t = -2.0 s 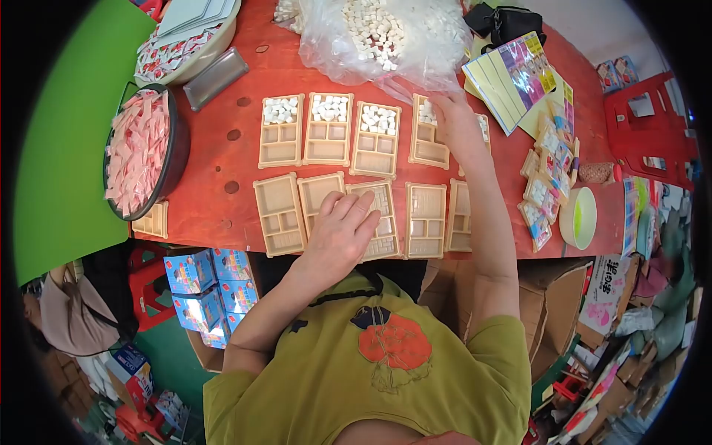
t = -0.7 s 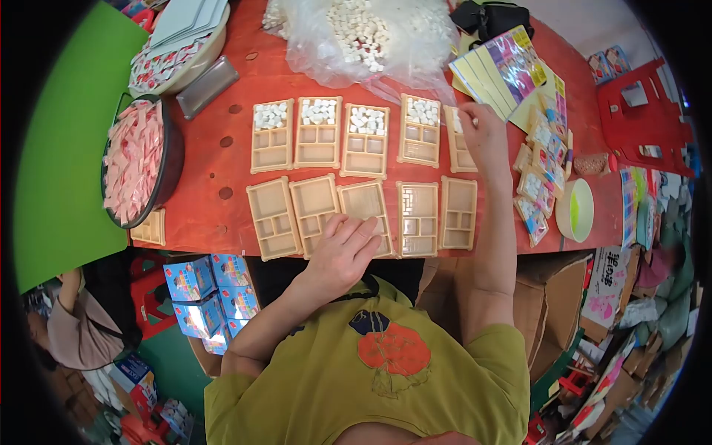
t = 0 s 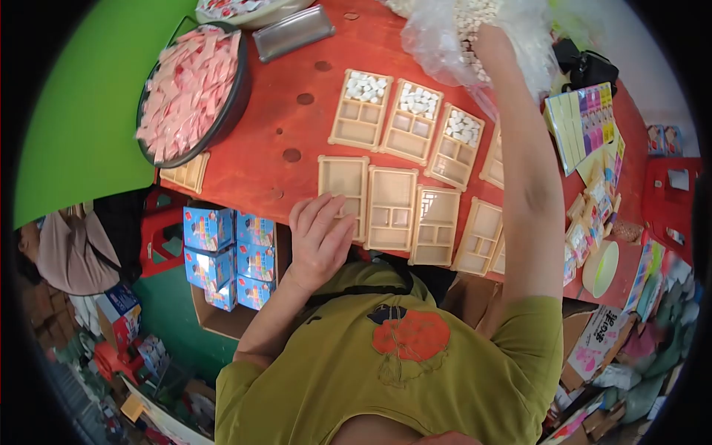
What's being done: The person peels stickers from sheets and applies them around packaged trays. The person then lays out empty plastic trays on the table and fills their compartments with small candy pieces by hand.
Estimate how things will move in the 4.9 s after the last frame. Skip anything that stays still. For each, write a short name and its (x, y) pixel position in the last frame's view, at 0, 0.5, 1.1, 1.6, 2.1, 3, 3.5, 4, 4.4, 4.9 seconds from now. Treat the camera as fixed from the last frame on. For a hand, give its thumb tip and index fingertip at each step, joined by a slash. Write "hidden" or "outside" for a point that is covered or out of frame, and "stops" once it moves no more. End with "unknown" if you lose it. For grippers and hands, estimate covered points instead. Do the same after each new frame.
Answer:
handful of white candy pieces: (476, 42) (454, 88) (339, 178) (334, 172) (337, 174) (337, 174) (337, 174) (337, 171) (341, 171) (348, 168)
left hand: (346, 225)/(348, 214) (362, 240)/(346, 215) (356, 234)/(346, 213) (358, 233)/(347, 208) (359, 233)/(345, 202) (346, 207)/(339, 203) (336, 190)/(334, 182) (336, 201)/(331, 193) (337, 202)/(330, 194) (342, 204)/(332, 188)
right hand: (477, 38)/(479, 36) (453, 87)/(455, 79) (350, 179)/(346, 164) (353, 171)/(350, 163) (356, 177)/(351, 158) (372, 176)/(377, 168) (362, 157)/(362, 148) (365, 150)/(359, 139) (358, 158)/(353, 149) (478, 52)/(481, 46)

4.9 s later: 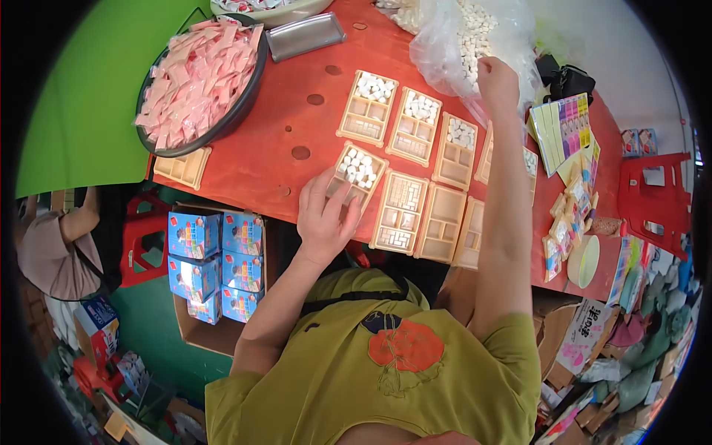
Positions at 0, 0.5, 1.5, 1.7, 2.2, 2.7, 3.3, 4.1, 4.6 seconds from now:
handful of white candy pieces: hidden hidden hidden hidden hidden hidden (482, 54) (410, 201) (403, 191)
left hand: (353, 200)/(347, 183) (353, 198)/(344, 186) (356, 199)/(344, 173) (362, 201)/(354, 172) (407, 248)/(403, 228) (411, 247)/(412, 232) (411, 252)/(413, 235) (340, 419)/(370, 391) (359, 411)/(385, 389)
right hand: (475, 66)/(477, 61) (467, 63)/(465, 60) (371, 171)/(372, 161) (381, 167)/(379, 159) (467, 110)/(472, 108) (480, 70)/(482, 65) (478, 50)/(479, 46) (408, 204)/(404, 191) (412, 199)/(408, 186)

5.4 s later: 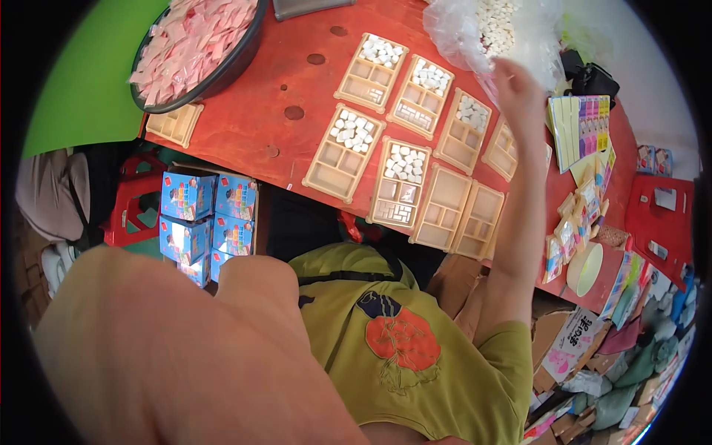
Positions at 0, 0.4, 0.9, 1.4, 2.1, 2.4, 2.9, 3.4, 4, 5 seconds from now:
handful of white candy pieces: hidden hidden hidden hidden hidden hidden hidden hidden (500, 29) (449, 186)
left hand: (249, 384)/(335, 363) (161, 284)/(253, 294) (415, 230)/(414, 197) (406, 218)/(409, 196) (390, 188)/(390, 170) (379, 163)/(378, 149) (402, 180)/(404, 160) (423, 196)/(423, 168) (430, 251)/(436, 227) (424, 246)/(431, 230)
right hand: (498, 69)/(494, 59) (484, 31)/(491, 20) (495, 34)/(493, 29) (466, 103)/(466, 90) (424, 156)/(427, 149) (430, 160)/(425, 150) (491, 153)/(489, 140) (504, 46)/(506, 36) (491, 26)/(497, 23) (472, 201)/(471, 186)

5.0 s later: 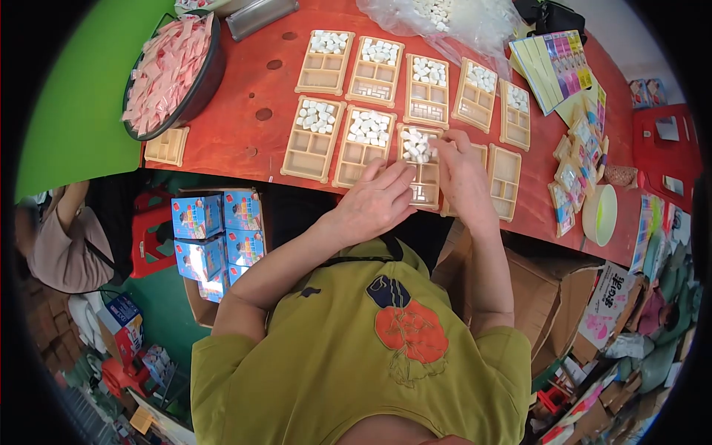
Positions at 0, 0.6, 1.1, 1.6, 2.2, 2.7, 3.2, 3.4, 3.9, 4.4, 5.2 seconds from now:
handful of white candy pieces: hidden hidden hidden hidden hidden outside (490, 92) (478, 164) (468, 155) stops
left hand: (408, 210)/(408, 192) (424, 200)/(420, 164) (422, 194)/(416, 156) (425, 217)/(428, 184) (426, 207)/(429, 187) (426, 208)/(422, 189) (430, 217)/(429, 198) (450, 229)/(455, 207) (447, 215)/(449, 205) (442, 216)/(449, 204) (449, 214)/(447, 199)
right hand: (444, 154)/(439, 139) (452, 145)/(456, 138) (440, 151)/(442, 140) (446, 47)/(446, 41) outside outside (480, 90)/(480, 82) (475, 164)/(476, 151) (484, 162)/(484, 152) (466, 89)/(467, 85) (443, 0)/(446, 0)

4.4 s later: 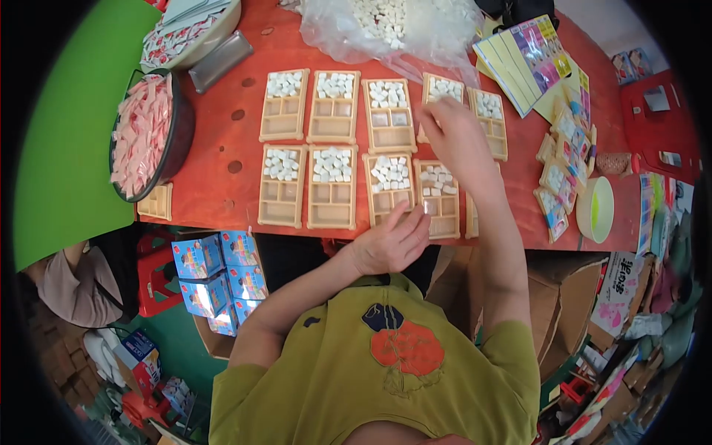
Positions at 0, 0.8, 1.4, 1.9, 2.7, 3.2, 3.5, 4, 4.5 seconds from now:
left hand: (416, 247)/(422, 234) (423, 244)/(420, 229) (424, 247)/(423, 231) (438, 229)/(431, 203) (398, 202)/(390, 181) (440, 241)/(439, 211) (431, 249)/(430, 226) (429, 255)/(447, 236) (421, 253)/(436, 235)
right hand: (422, 113)/(424, 108) (394, 14)/(398, 13) (438, 179)/(437, 170) (464, 183)/(463, 175) (488, 185)/(486, 179) (462, 193)/(463, 186) (457, 152)/(458, 145) (378, 6)/outside (394, 8)/(398, 5)

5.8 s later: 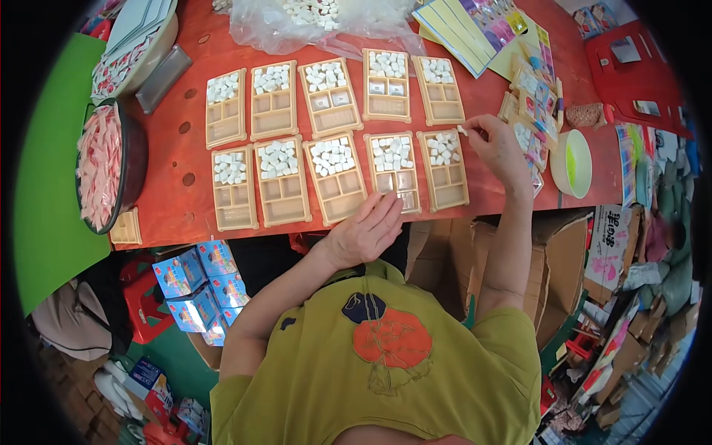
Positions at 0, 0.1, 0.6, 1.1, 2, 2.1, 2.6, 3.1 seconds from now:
right hand: (467, 132)/(465, 127) (464, 131)/(464, 126) (468, 132)/(473, 134) (459, 159)/(462, 154) (430, 151)/(435, 147) (419, 143)/(427, 141) (318, 8)/(319, 5) (386, 68)/(390, 61)

